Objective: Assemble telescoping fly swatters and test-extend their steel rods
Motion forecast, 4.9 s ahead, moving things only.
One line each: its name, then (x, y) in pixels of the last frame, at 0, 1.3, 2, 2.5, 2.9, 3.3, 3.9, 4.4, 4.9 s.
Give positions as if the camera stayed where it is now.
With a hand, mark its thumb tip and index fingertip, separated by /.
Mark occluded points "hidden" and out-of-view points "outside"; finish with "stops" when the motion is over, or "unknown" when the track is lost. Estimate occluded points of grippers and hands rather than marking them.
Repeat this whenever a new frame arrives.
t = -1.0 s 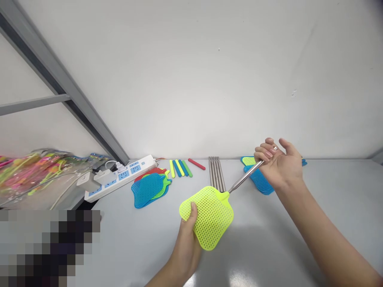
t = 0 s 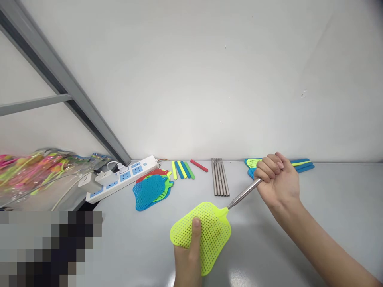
yellow mesh swatter head: (203, 234) (209, 233) (208, 228) (208, 229) (203, 218) (217, 197) (207, 220) stops
telescoping steel rod: (252, 187) (257, 189) (254, 184) (254, 182) (242, 174) (264, 159) (245, 171) stops
left hand: (199, 216)/(199, 213) (201, 210)/(203, 206) (198, 210)/(204, 202) (200, 212)/(208, 205) (198, 205)/(203, 198) (187, 196)/(196, 193) (188, 197)/(211, 195) stops
right hand: (276, 154)/(284, 169) (286, 153)/(293, 169) (265, 154)/(276, 173) (262, 156)/(271, 173) (237, 174)/(230, 177) (245, 166)/(244, 167) (233, 176)/(230, 178) stops

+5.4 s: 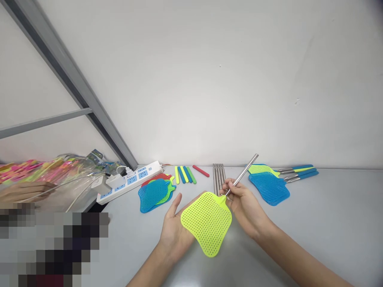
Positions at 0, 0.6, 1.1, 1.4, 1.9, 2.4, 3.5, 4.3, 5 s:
yellow mesh swatter head: (208, 222) (203, 224) (201, 223) (210, 220) (238, 229) (276, 251) (318, 231) (300, 227) (271, 249)
telescoping steel rod: (242, 175) (240, 177) (239, 177) (244, 172) (256, 156) (240, 164) (253, 170) (235, 191) (222, 191)
yellow handle grip: (177, 175) (177, 175) (177, 175) (177, 175) (176, 171) hidden (197, 157) (196, 174) (199, 162)
left hand: (186, 196)/(205, 193) (196, 205)/(212, 202) (201, 208)/(214, 201) (202, 207)/(216, 208) (180, 175)/(179, 180) unknown
right hand: (229, 181)/(230, 183) (227, 183)/(231, 184) (227, 183)/(230, 184) (232, 179)/(235, 179) (247, 167)/(242, 167) (244, 166)/(232, 175) (261, 173)/(248, 183) (246, 193)/(242, 210) (225, 185)/(221, 210)

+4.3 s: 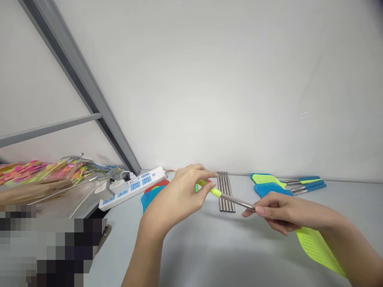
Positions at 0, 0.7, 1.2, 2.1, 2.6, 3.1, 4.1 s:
yellow mesh swatter head: (319, 250) (291, 276) outside (258, 277) (245, 282) (259, 277) (292, 278)
telescoping steel rod: (245, 205) (233, 205) (227, 216) (225, 216) (206, 211) (214, 205) (223, 202)
yellow handle grip: (209, 188) (213, 176) (220, 185) (212, 182) (190, 179) (198, 178) (200, 174)
left hand: (213, 183)/(220, 180) (205, 149)/(214, 150) (213, 157)/(210, 169) (203, 154)/(199, 166) (179, 146)/(173, 158) (183, 150)/(180, 163) (187, 149)/(192, 162)
right hand: (257, 209)/(253, 225) (236, 199)/(233, 227) (224, 212)/(233, 241) (226, 207)/(220, 232) (221, 244)/(234, 269) (225, 220)/(249, 264) (230, 209)/(255, 267)

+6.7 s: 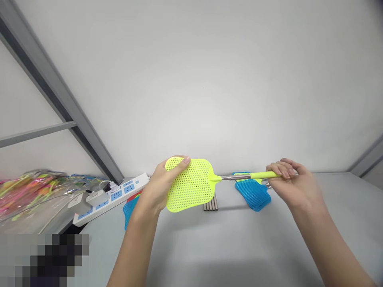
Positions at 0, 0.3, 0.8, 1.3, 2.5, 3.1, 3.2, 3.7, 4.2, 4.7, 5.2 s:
yellow mesh swatter head: (191, 184) (191, 188) (203, 188) (250, 204) (249, 194) stops
telescoping steel rod: (241, 177) (243, 181) (251, 178) (279, 189) (270, 186) stops
yellow handle grip: (271, 175) (274, 178) (281, 172) (297, 184) (283, 181) stops
blue mesh swatter head: (130, 211) (130, 211) (130, 211) (130, 211) (135, 213) (142, 207) (142, 208) (138, 197) (149, 217) (177, 253) (178, 255)
telescoping steel rod: (214, 192) (214, 192) (214, 192) (214, 192) (214, 192) (216, 192) (218, 193) (223, 194) (239, 204) (234, 216) (226, 232)
left hand: (190, 161)/(193, 163) (192, 163)/(198, 169) (198, 163)/(204, 169) (233, 188)/(251, 194) (173, 201)/(168, 187) (161, 206)/(159, 195) (161, 205)/(160, 196) (140, 196)/(143, 190) (137, 198)/(143, 200) (193, 228)/(191, 223) (200, 251)/(189, 231)
right hand: (284, 165)/(298, 169) (287, 172)/(306, 176) (297, 166)/(294, 165) (280, 185)/(278, 184) unknown

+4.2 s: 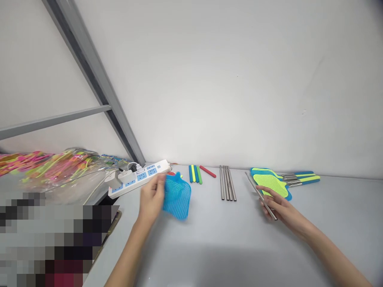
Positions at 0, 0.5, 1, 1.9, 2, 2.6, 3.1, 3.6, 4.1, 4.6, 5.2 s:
blue mesh swatter head: (175, 196) (205, 230) (206, 232) (205, 234) (206, 235) (204, 248) (210, 236) (215, 211) (214, 214) (205, 199) (213, 195)
telescoping steel rod: (261, 196) (254, 206) (248, 220) (247, 222) (247, 224) (250, 239) (257, 234) (260, 222) (260, 222) (251, 217) (257, 213)
left hand: (165, 178)/(170, 181) (215, 212)/(212, 208) (222, 232)/(211, 214) (222, 242)/(217, 210) (222, 242)/(217, 212) (228, 252)/(213, 231) (214, 214)/(209, 209) (200, 192)/(211, 195) (201, 195)/(211, 199) (216, 210)/(218, 206) (210, 206)/(214, 207)
right hand: (265, 197)/(256, 188) (265, 211)/(254, 205) (260, 223)/(262, 239) (260, 226)/(254, 237) (261, 229)/(257, 242) (262, 237)/(268, 253) (267, 230)/(264, 245) (271, 220)/(267, 235) (270, 219)/(267, 235) (262, 217)/(256, 230) (268, 215)/(262, 225)

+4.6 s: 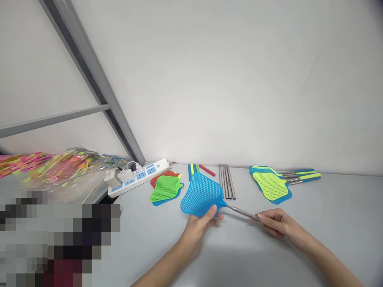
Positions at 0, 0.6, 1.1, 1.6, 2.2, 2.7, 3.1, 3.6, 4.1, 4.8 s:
blue mesh swatter head: (202, 196) (210, 192) (210, 195) (213, 194) (215, 194) (215, 198) (215, 196) (214, 199) (214, 201) (210, 202)
telescoping steel rod: (249, 214) (256, 211) (256, 213) (259, 211) (262, 211) (263, 215) (263, 214) (263, 215) (260, 217) (253, 219)
left hand: (214, 208)/(216, 204) (208, 204)/(212, 205) (194, 194)/(199, 185) (214, 213)/(199, 179) (203, 211)/(202, 180) (202, 209)/(202, 181) (211, 217)/(206, 183) (211, 222)/(205, 182) (216, 223)/(207, 183) (218, 219)/(202, 182)
right hand: (260, 215)/(255, 228) (267, 212)/(261, 223) (268, 212)/(265, 226) (271, 211)/(267, 224) (274, 212)/(269, 224) (272, 213)/(271, 228) (273, 212)/(270, 226) (273, 214)/(271, 229) (270, 215)/(267, 231) (264, 217)/(262, 232)

